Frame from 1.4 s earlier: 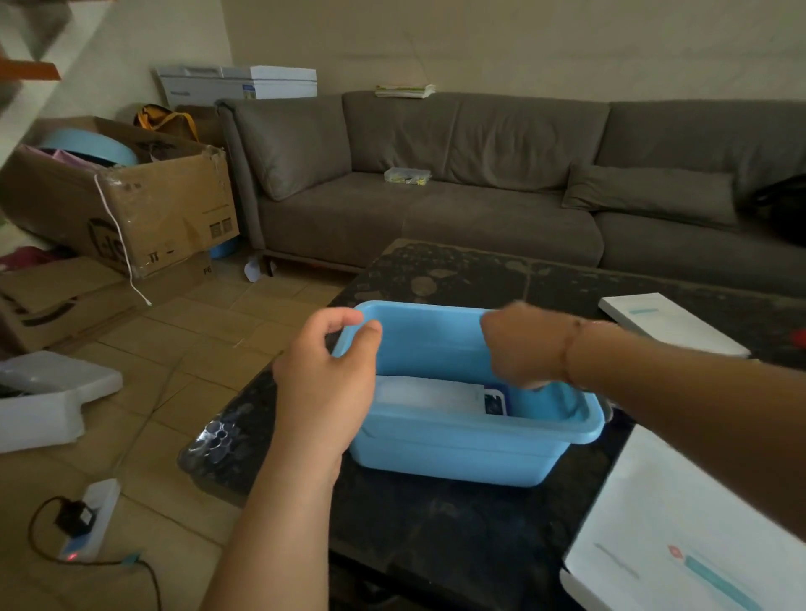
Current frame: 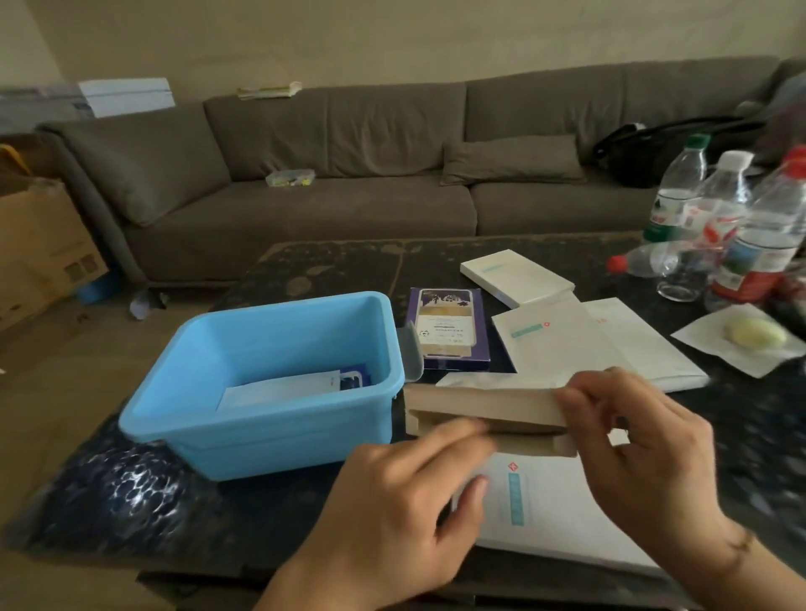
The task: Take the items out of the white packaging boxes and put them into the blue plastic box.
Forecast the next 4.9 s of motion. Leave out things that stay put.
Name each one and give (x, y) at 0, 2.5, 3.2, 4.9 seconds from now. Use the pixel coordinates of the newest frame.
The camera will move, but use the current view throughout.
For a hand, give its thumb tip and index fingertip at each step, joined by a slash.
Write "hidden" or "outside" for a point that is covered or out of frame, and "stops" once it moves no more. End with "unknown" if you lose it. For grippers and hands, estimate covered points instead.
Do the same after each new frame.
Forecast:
white packaging box: (491, 422) (487, 451) (487, 451) (479, 463)
white sachet with teal label: hidden (195, 321) (255, 371) (270, 385)
left hand: (489, 477)/(498, 446) (145, 316)/(162, 306) (10, 334)/(23, 322) (115, 306)/(123, 300)
right hand: (566, 389)/(561, 396) (293, 302)/(299, 220) (299, 348)/(298, 324) (460, 549)/(443, 526)

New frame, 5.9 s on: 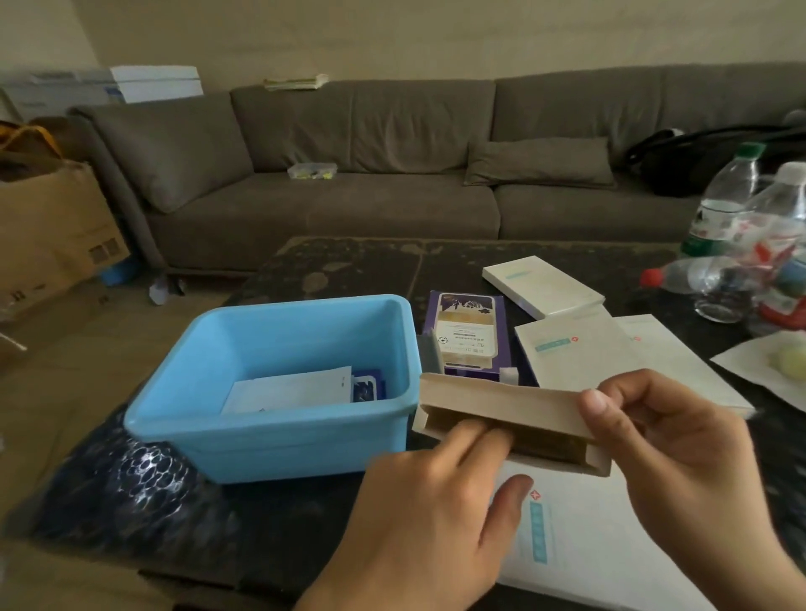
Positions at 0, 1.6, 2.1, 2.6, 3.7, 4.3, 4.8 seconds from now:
white packaging box: (514, 425) (484, 474) stops
white sachet with teal label: (290, 392) (290, 392) (290, 392) (305, 387) (208, 398) stops
white sachet with teal label: hidden hidden (175, 374) (179, 372) (246, 305) (199, 300) (272, 354)

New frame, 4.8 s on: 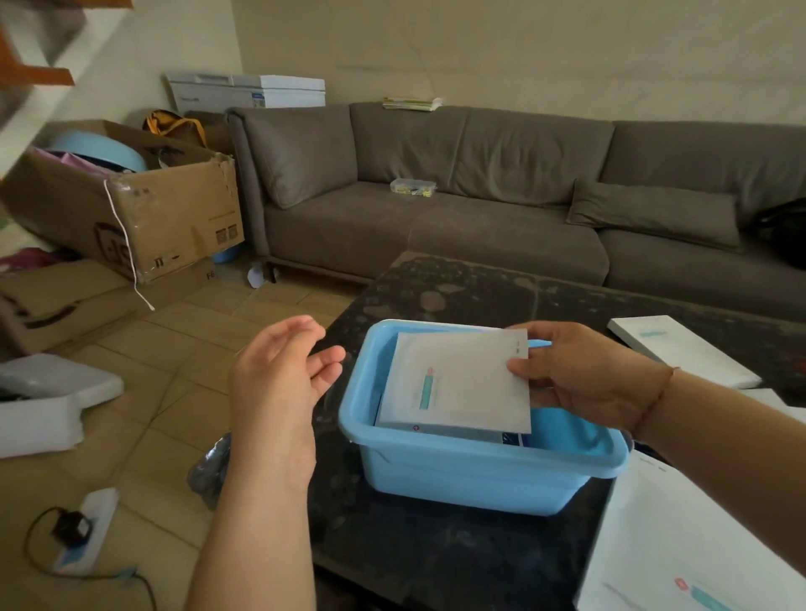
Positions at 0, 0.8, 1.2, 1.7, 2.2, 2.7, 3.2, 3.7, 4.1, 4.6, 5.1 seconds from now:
white packaging box: (686, 554) (686, 554) (686, 554) (686, 554) (788, 565) outside outside outside outside outside outside
white sachet with teal label: (457, 380) (440, 418) (437, 418) (476, 423) stops
left hand: (311, 323)/(314, 317) (311, 319)/(318, 316) (316, 319)/(322, 314) (463, 362)/(483, 368) (676, 452)/(697, 439) (782, 456)/outside outside/(804, 440) outside outside outside outside
right hand: (506, 361)/(492, 346) (471, 418)/(490, 379) (493, 426)/(478, 395) outside/(751, 581) outside outside outside outside outside outside outside

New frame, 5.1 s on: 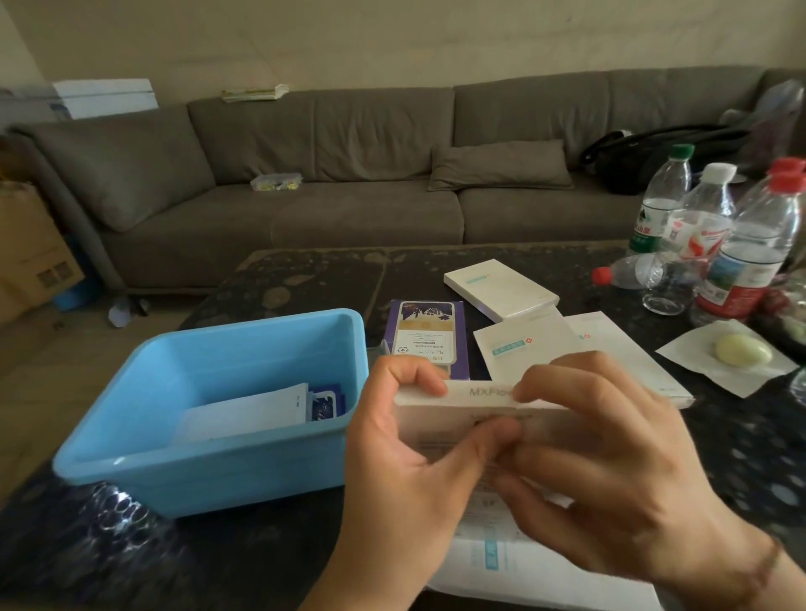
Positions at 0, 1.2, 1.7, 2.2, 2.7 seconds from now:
white packaging box: (485, 441) (448, 319) stops
white packaging box: (526, 345) (526, 345) (544, 374) (559, 351) (467, 457)
left hand: (530, 423)/(455, 397) (342, 375)/(316, 334) (377, 381)/(361, 347) (500, 425)/(485, 376) (461, 492)/(510, 446)
right hand: (489, 452)/(505, 452) (512, 358)/(506, 354) (565, 385)/(604, 386) (590, 381)/(607, 344) (525, 457)/(523, 438)

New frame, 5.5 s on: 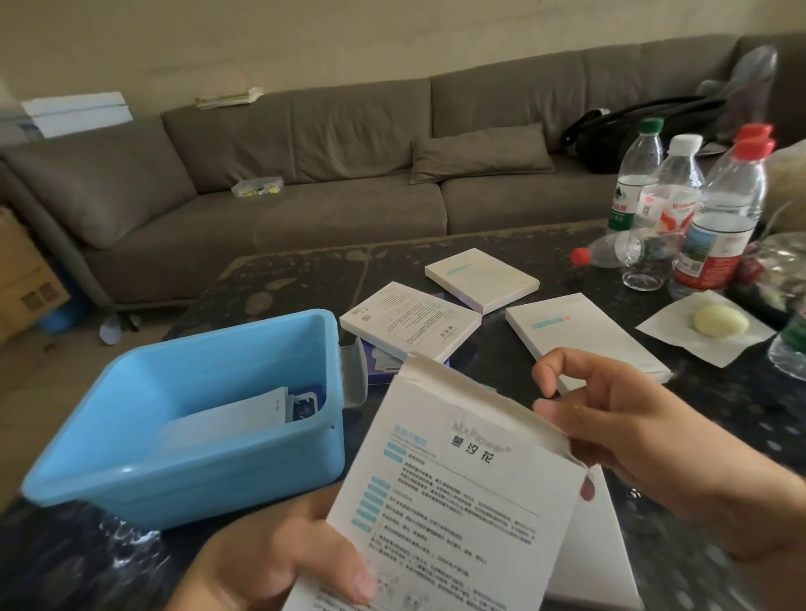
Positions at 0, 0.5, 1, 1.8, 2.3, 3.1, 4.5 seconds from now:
white packaging box: (447, 504) (448, 496) (447, 459) (469, 396) (459, 388) (481, 408) (518, 473)
right hand: (526, 417)/(535, 404) (528, 400)/(558, 381) (625, 369)/(561, 387) (508, 422)/(502, 389) (507, 443)/(513, 399) (560, 407)/(543, 394) (218, 549)/(327, 333)

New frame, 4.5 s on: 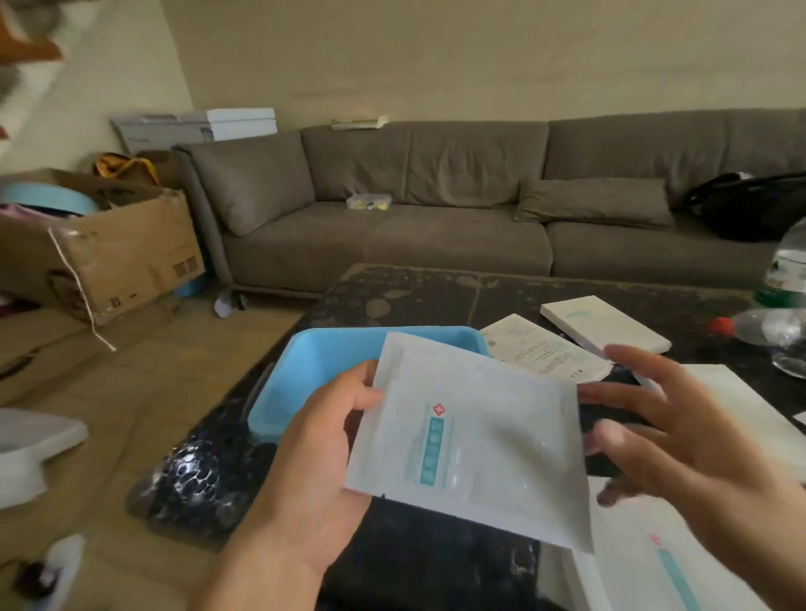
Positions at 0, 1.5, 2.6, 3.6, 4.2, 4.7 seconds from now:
white packaging box: (667, 554) (667, 554) (684, 553) (696, 544) (701, 553) (704, 547)
white sachet with teal label: (472, 437) (342, 411) (369, 410) stops
left hand: (381, 376)/(413, 360) (311, 455)/(284, 364) (526, 528)/(504, 532) (628, 528)/(642, 545) (641, 554)/(634, 592) (599, 561)/(621, 559)
right hand: (631, 505)/(578, 356) (348, 424)/(343, 395) outside/(611, 604) (696, 554)/(678, 588) (700, 575)/outside (716, 580)/outside

